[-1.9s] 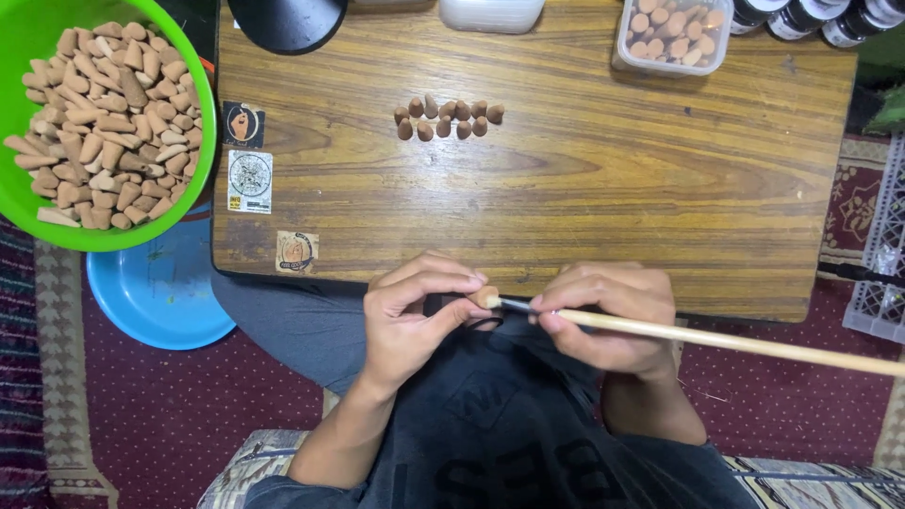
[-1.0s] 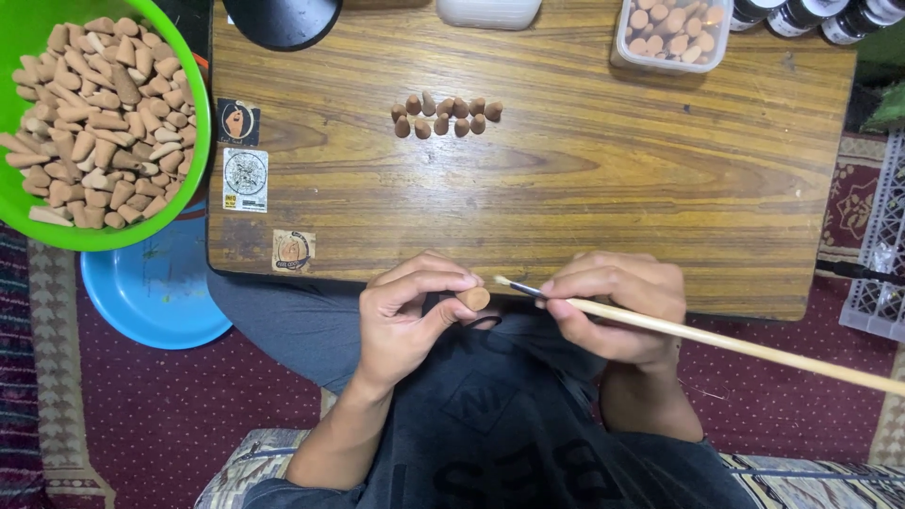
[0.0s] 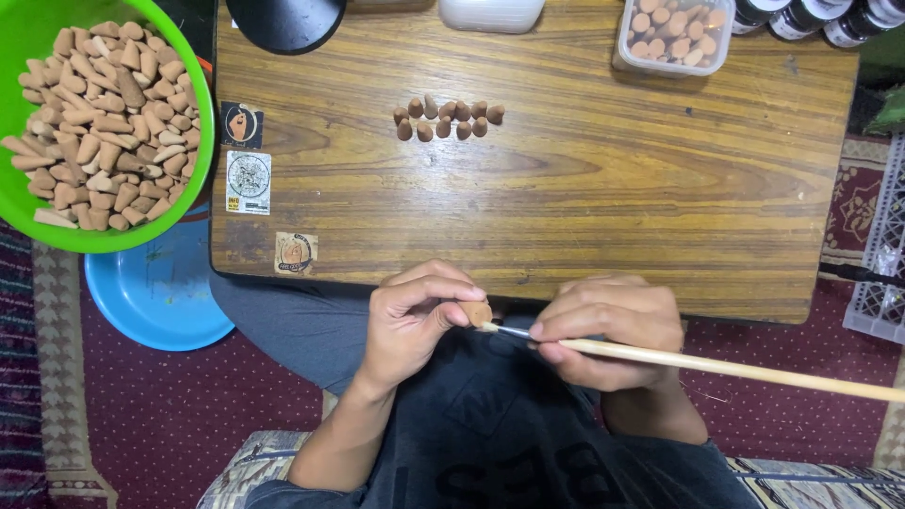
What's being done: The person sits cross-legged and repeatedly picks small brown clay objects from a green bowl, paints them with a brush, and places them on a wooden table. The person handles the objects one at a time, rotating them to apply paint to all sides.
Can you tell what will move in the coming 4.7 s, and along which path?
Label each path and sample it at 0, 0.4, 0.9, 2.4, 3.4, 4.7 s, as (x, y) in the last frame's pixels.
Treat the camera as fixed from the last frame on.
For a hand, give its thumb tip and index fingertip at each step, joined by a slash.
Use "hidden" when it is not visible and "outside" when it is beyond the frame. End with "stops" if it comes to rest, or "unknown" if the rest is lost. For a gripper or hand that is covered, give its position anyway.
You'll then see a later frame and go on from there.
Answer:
long wooden paintbrush: (696, 363) (719, 296) (748, 264) (451, 215) (407, 208) (723, 365)
small brown clay cone: (477, 311) (474, 274) hidden hidden hidden (493, 137)
left hand: (470, 313)/(479, 296) (475, 282)/(464, 269) (506, 127)/(515, 122) (255, 234)/(251, 221) (147, 135)/(104, 102) (497, 310)/(501, 266)
right hand: (539, 338)/(537, 345) (565, 268)/(563, 267) (592, 240)/(592, 238) (341, 213)/(341, 207) (306, 217)/(307, 214) (553, 333)/(555, 339)

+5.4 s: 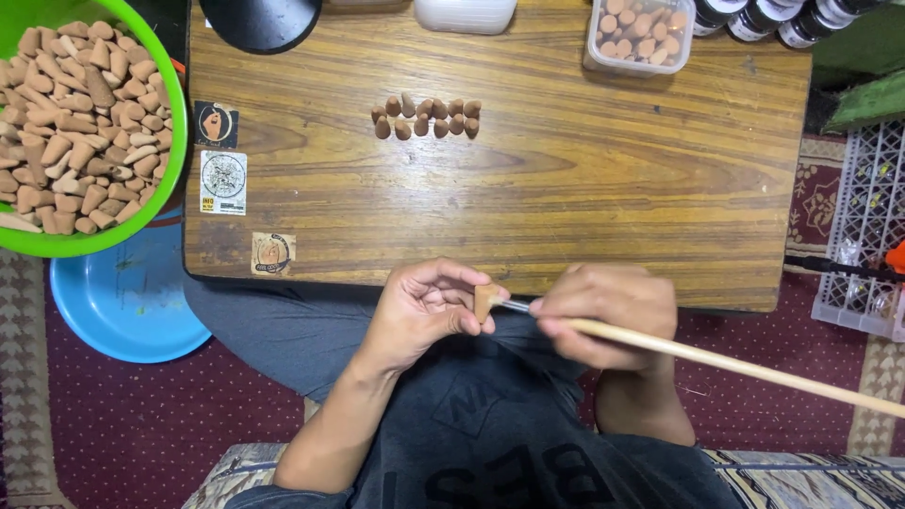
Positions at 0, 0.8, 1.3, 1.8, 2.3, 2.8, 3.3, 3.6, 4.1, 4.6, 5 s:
small brown clay cone: (484, 300) (481, 312) (479, 316) (481, 316) (487, 313) (480, 314) (478, 318) (479, 318) (482, 308) stops
left hand: (484, 326)/(486, 279) (482, 344)/(483, 292) (478, 344)/(483, 293) (479, 348)/(488, 296) (485, 339)/(495, 288) (482, 345)/(485, 293) (484, 351)/(486, 298) (486, 355)/(489, 300) (487, 340)/(479, 292) (490, 341)/(483, 287) (494, 344)/(492, 289)
right hand: (539, 323)/(538, 322) (540, 333)/(536, 336) (552, 312)/(550, 313) (539, 341)/(541, 352) (531, 345)/(534, 356) (529, 336)/(528, 344) (544, 316)/(542, 320) (528, 339)/(530, 351) (530, 330)/(531, 341) (541, 315)/(536, 322) (535, 331)/(533, 341)

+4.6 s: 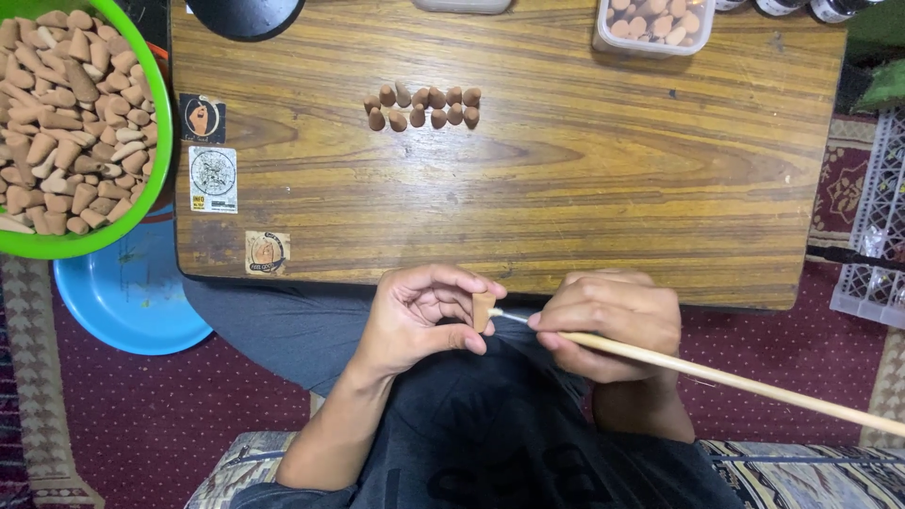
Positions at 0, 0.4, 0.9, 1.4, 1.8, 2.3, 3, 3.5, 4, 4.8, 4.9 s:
long wooden paintbrush: (699, 370) (700, 374) (703, 367) (698, 373) (698, 379) (693, 389) (695, 375) (692, 365) (694, 354) (715, 305) (722, 291)
small brown clay cone: (482, 311) (484, 316) (478, 317) (471, 321) (473, 322) (474, 319) (470, 317) (471, 291) (472, 300) (465, 279) (460, 235)
left hand: (488, 348)/(481, 292) (491, 352)/(490, 294) (484, 356)/(481, 296) (482, 365)/(475, 301) (480, 365)/(474, 304) (483, 365)/(475, 301) (483, 361)/(472, 302) (482, 303)/(469, 271) (481, 304)/(469, 289) (467, 289)/(456, 275) (462, 247)/(456, 236)
right hand: (539, 328)/(534, 336) (533, 345)/(531, 356) (547, 323)/(542, 326) (537, 348)/(537, 354) (536, 350)/(540, 358) (521, 359)/(521, 370) (530, 343)/(533, 349) (529, 331)/(527, 338) (525, 318)/(523, 323) (558, 262)/(557, 263) (564, 248)/(565, 251)

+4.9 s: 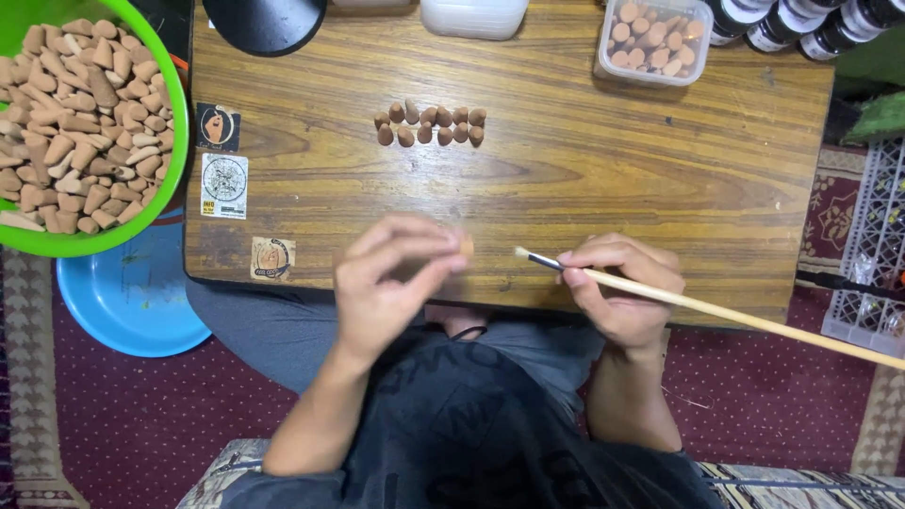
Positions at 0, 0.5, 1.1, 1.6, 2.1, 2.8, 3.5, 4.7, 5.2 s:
long wooden paintbrush: (713, 310) (736, 279) (729, 264) (685, 247) (488, 191) (407, 170) (501, 230) (685, 392) (690, 394)
small brown clay cone: (464, 247) hidden hidden (491, 125) stops
pale tan clay cone: hidden hidden hidden hidden hidden hidden (195, 200) (474, 306) (477, 318)
left hand: (465, 260)/(461, 248) (502, 118)/(509, 118) (474, 128)/(501, 115) (407, 177)/(411, 197) (178, 226)/(179, 217) (164, 163)/(135, 147) (195, 208)/(192, 187) (468, 321)/(474, 282) (469, 330)/(479, 293)
right hand: (563, 264)/(564, 266) (584, 237)/(587, 237) (584, 224)/(580, 226) (547, 219)/(549, 216) (382, 199)/(385, 193) (318, 202)/(321, 198) (381, 233)/(383, 228) (512, 352)/(508, 359) (517, 353)/(513, 360)

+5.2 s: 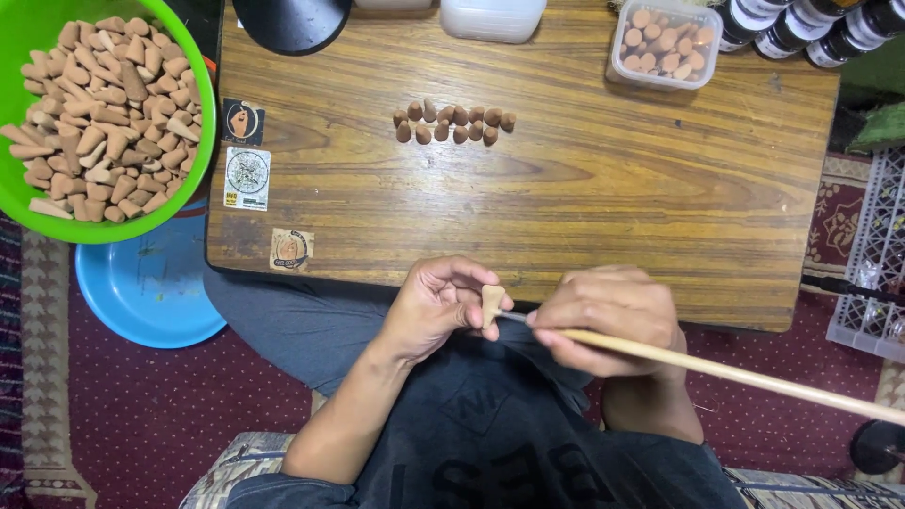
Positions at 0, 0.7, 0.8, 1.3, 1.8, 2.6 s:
left hand: (484, 314)/(494, 279) (482, 321)/(489, 278) (483, 324)/(491, 282) (485, 333)/(492, 285) stops
right hand: (535, 328)/(531, 335) (534, 348)/(533, 358) (529, 346)/(532, 358) (531, 339)/(532, 346) (547, 315)/(542, 319) (551, 312)/(548, 315)

